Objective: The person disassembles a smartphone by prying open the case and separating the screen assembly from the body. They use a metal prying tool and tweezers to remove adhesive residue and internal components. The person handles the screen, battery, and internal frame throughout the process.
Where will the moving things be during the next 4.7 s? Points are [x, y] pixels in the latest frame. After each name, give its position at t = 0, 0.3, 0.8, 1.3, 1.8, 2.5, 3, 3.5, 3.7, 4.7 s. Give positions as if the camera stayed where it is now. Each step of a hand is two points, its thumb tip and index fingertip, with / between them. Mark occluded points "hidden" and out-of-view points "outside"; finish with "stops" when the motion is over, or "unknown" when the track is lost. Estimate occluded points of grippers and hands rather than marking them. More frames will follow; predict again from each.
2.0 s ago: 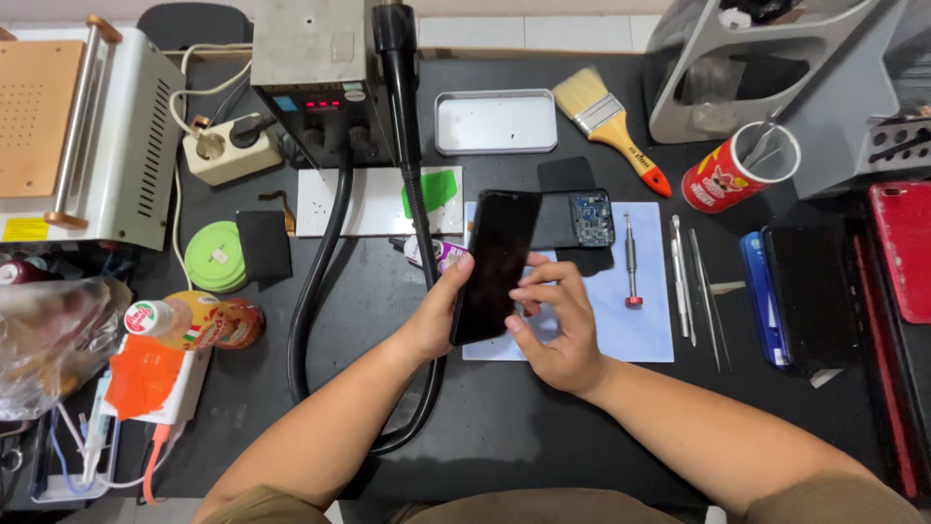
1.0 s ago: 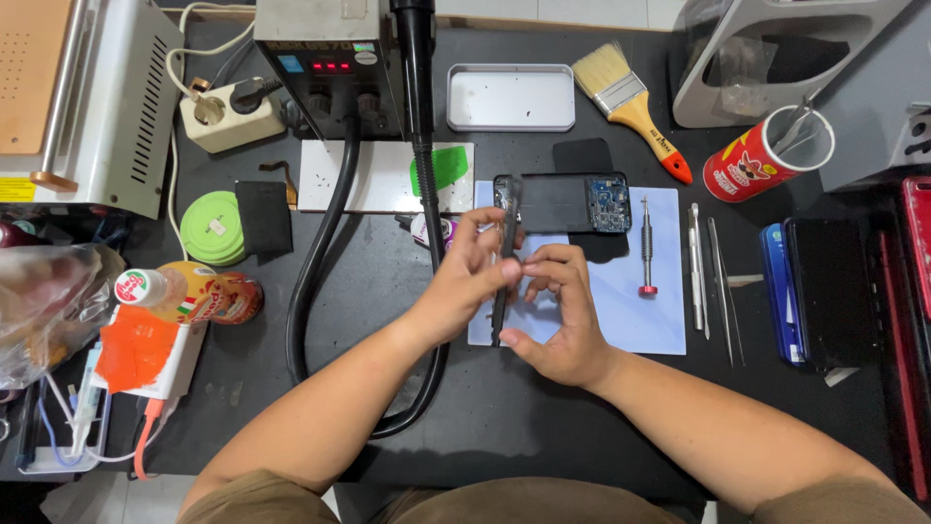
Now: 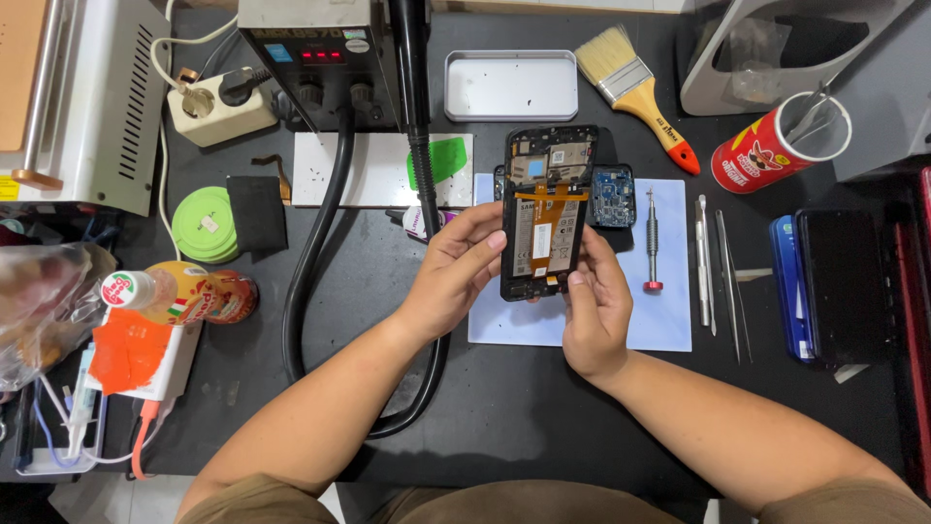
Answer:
phone screen assembly: [547, 214] [553, 219] [564, 224] [574, 226] [551, 220] [563, 239] [572, 240] [575, 239] [551, 223] [533, 207]
left hand: [495, 238]/[512, 209] [504, 243]/[521, 213] [510, 245]/[530, 218] [528, 281]/[533, 212] [519, 254]/[518, 207] [502, 240]/[526, 212] [505, 259]/[527, 200] [514, 284]/[528, 200] [528, 260]/[535, 210] [516, 242]/[516, 198]
right hand: [575, 274]/[579, 223] [557, 277]/[578, 224] [553, 273]/[584, 228] [556, 277]/[598, 242] [541, 291]/[579, 229] [518, 309]/[580, 231] [522, 312]/[583, 230] [522, 305]/[590, 229] [522, 300]/[580, 218] [539, 283]/[577, 214]

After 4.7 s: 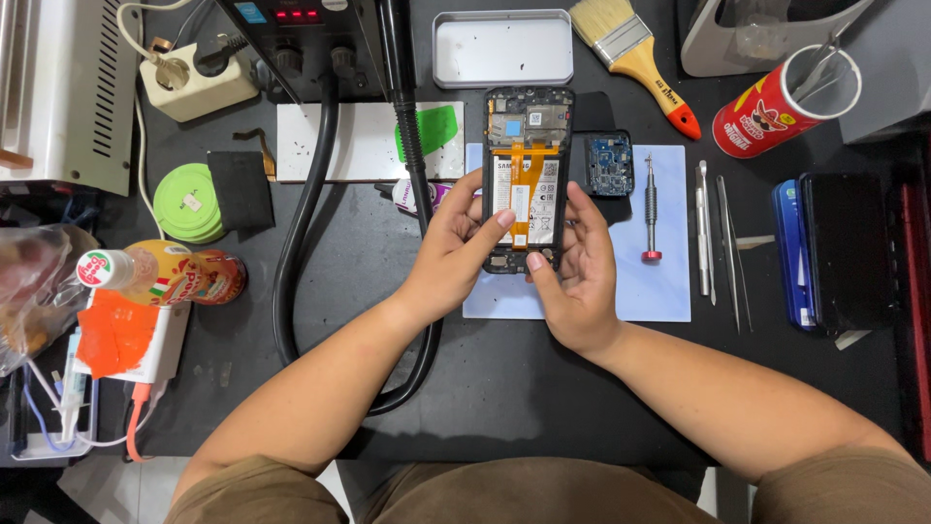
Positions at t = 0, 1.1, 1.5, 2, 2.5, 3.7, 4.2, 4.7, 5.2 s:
phone screen assembly: [525, 180] [509, 266] [492, 238] [492, 240] [483, 229] [488, 239] [526, 236] [525, 250] [528, 252]
metal tweezers: [733, 253] [733, 253] [733, 253] [736, 198] [666, 107] [544, 207] [578, 222] [566, 240] [565, 240]
left hand: [508, 217]/[508, 171] [499, 203]/[576, 239] [457, 183]/[552, 196] [449, 182]/[561, 187] [440, 174]/[536, 163] [449, 212]/[528, 163] [531, 297]/[525, 184] [537, 309]/[521, 210] [540, 309]/[525, 211]
right hand: [533, 259]/[571, 186] [573, 205]/[560, 163] [726, 246]/[757, 232] [755, 233]/[756, 215] [710, 104]/[682, 80] [572, 212]/[577, 201] [592, 220]/[581, 200] [589, 240]/[579, 223] [589, 242]/[582, 226]

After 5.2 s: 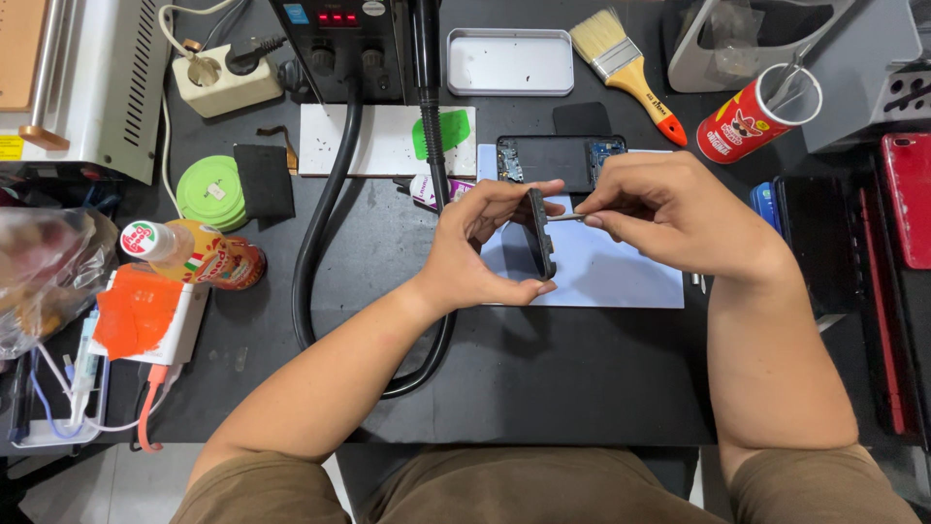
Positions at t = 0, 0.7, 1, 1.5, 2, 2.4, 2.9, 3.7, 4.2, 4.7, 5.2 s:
metal tweezers: [576, 217] [575, 218] [576, 218] [574, 219] [574, 221] [574, 223] [573, 224] [608, 216] [732, 205] [718, 211] [716, 215]
left hand: [547, 290]/[535, 198] [546, 291]/[534, 202] [548, 291]/[535, 202] [549, 291]/[537, 202] [550, 296]/[536, 208] [550, 296]/[535, 211] [548, 297]/[530, 200] [548, 296]/[521, 204] stops
right hand: [591, 226]/[584, 212] [589, 228]/[582, 215] [588, 229]/[582, 217] [589, 227]/[580, 217] [590, 232]/[579, 219] [589, 234]/[577, 223] [591, 231]/[578, 224] [628, 220]/[617, 202] [735, 216]/[738, 199] [714, 225]/[730, 210] [593, 126]/[627, 100]

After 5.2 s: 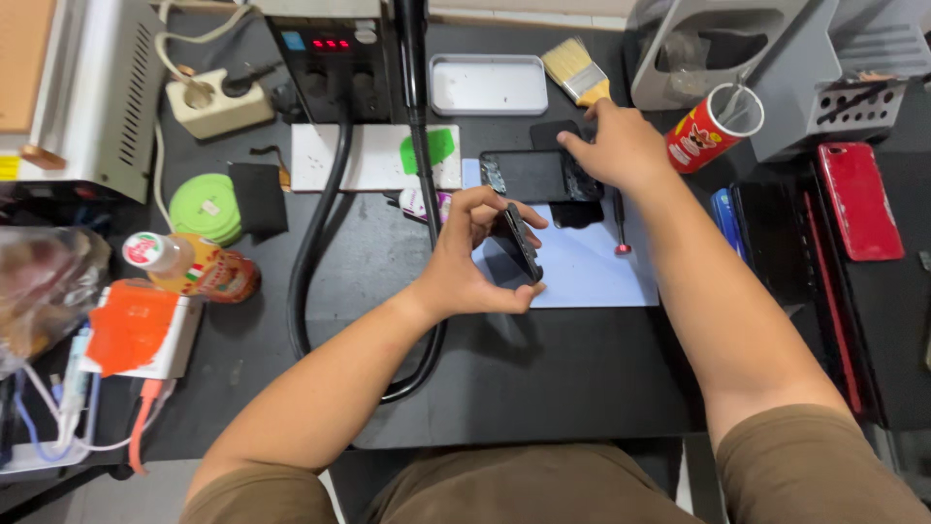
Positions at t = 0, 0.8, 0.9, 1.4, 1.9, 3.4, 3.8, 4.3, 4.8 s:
metal tweezers: [683, 229] [687, 281] stops
black plastic card with gold lettering: [559, 140] [614, 56] [653, 44] [629, 104] [613, 102] [605, 124] [632, 107] [695, 105] [614, 201]
left hand: [534, 289]/[503, 208] [539, 290]/[504, 209] [539, 290]/[505, 211] [549, 282]/[500, 208] stops
right hand: [565, 142]/[594, 119] [650, 68]/[657, 62] [672, 94]/[678, 75] [570, 188]/[602, 135] [556, 176]/[578, 131] [583, 181]/[684, 94] [659, 131]/[657, 96] [677, 118]/[683, 123] [598, 200]/[597, 194]

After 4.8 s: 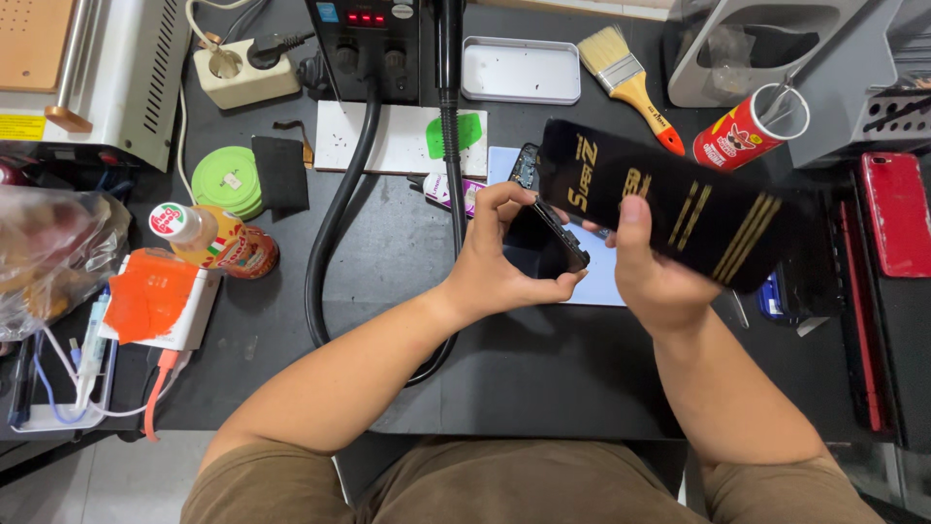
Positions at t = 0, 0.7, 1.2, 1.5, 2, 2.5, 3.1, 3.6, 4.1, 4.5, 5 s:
phone screen assembly: [547, 242] [539, 244] [539, 243] [530, 250] [535, 244] [549, 243] [578, 255] [580, 263] [576, 266] [580, 232] [503, 145]
black plastic card with gold lettering: [669, 204] [641, 245] [625, 260] [580, 278] [597, 264] [634, 238] [676, 227] [664, 189] [673, 167] [755, 177] [638, 206]
left hand: [572, 278]/[528, 200] [571, 280]/[528, 198] [573, 280]/[531, 197] [579, 286]/[530, 202] [574, 275]/[515, 188] [585, 276]/[524, 184] [573, 288]/[567, 194] [577, 298]/[566, 224] [579, 298]/[577, 226] [558, 250]/[498, 142] [526, 138]/[525, 123]
right hand: [631, 199]/[630, 193] [576, 227]/[602, 217] [572, 225]/[601, 220] [575, 252]/[582, 240] [561, 229]/[586, 224] [579, 213]/[597, 200] [602, 225]/[606, 206] [599, 220]/[603, 210] [596, 245]/[591, 227] [651, 221]/[653, 214] [549, 228]/[550, 200]

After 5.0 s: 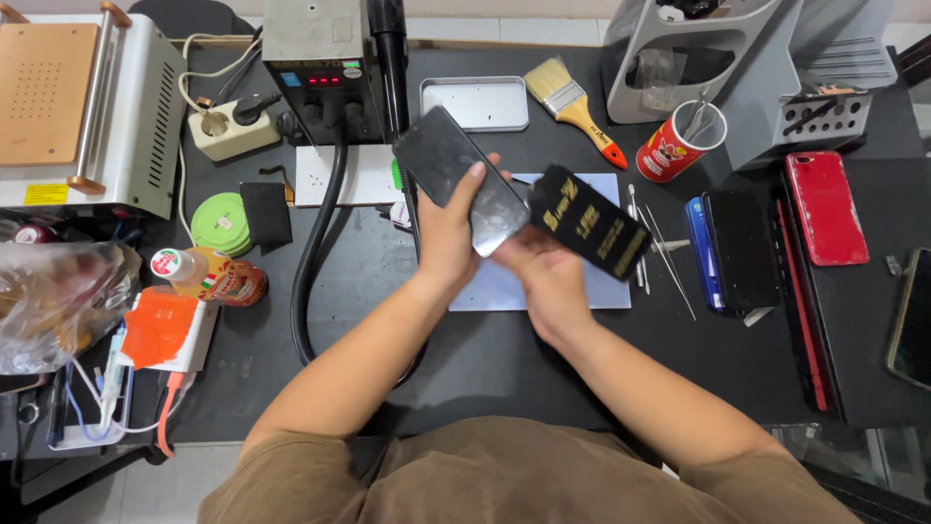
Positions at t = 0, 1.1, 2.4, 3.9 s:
phone screen assembly: [461, 180] [476, 188] [492, 203] [472, 197]
black plastic card with gold lettering: [588, 221] [535, 296] stops
left hand: [479, 173]/[479, 159] [497, 188]/[491, 176] [519, 218]/[504, 195] [473, 184]/[488, 188]
right hand: [511, 248]/[511, 222] [517, 252]/[517, 252] [525, 239]/[523, 242] [523, 254]/[527, 253]

